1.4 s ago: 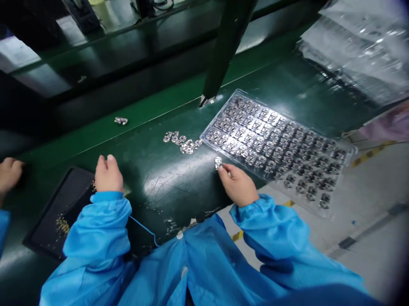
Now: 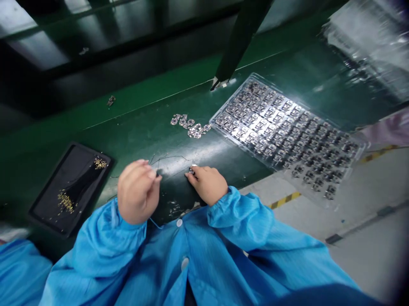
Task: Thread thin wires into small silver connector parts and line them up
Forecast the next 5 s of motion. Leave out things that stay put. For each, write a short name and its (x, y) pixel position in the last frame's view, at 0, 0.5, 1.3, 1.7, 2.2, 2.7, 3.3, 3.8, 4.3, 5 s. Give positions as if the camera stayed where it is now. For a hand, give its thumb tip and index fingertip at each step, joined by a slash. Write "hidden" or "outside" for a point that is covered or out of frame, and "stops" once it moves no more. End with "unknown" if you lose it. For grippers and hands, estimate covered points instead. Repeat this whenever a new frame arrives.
small silver connector part: (192, 170) (188, 179) stops
cream pointed hand tool: hidden hidden (194, 189) (196, 189) (204, 204) (207, 198) (206, 197) (206, 200) (204, 191) (202, 178)
left hand: (157, 178)/(156, 175) (119, 186)/(117, 179) (180, 198)/(180, 188) (183, 197)/(179, 188) (180, 194)/(178, 188) (181, 194)/(173, 184) (185, 192)/(185, 188) (184, 191)/(184, 187) (188, 193)/(187, 190) (185, 184)/(184, 184)
right hand: (188, 174)/(190, 170) (194, 183)/(191, 179) (180, 193)/(176, 193) (182, 192)/(180, 188) (186, 185)/(183, 181) (192, 178)/(191, 175) (190, 184)/(187, 181) (190, 184)/(188, 180) unknown

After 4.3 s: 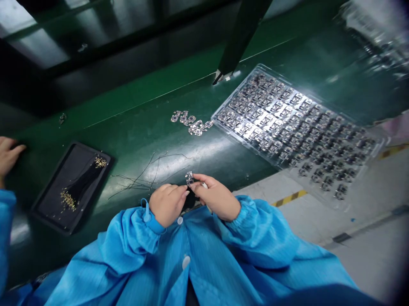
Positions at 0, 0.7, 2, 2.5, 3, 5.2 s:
small silver connector part: (189, 177) (190, 178) (190, 177) (189, 178) (90, 103) (90, 103)
cream pointed hand tool: (204, 190) (202, 177) hidden (208, 169) (209, 170) hidden
left hand: (187, 192)/(187, 189) (185, 183)/(184, 183) stops

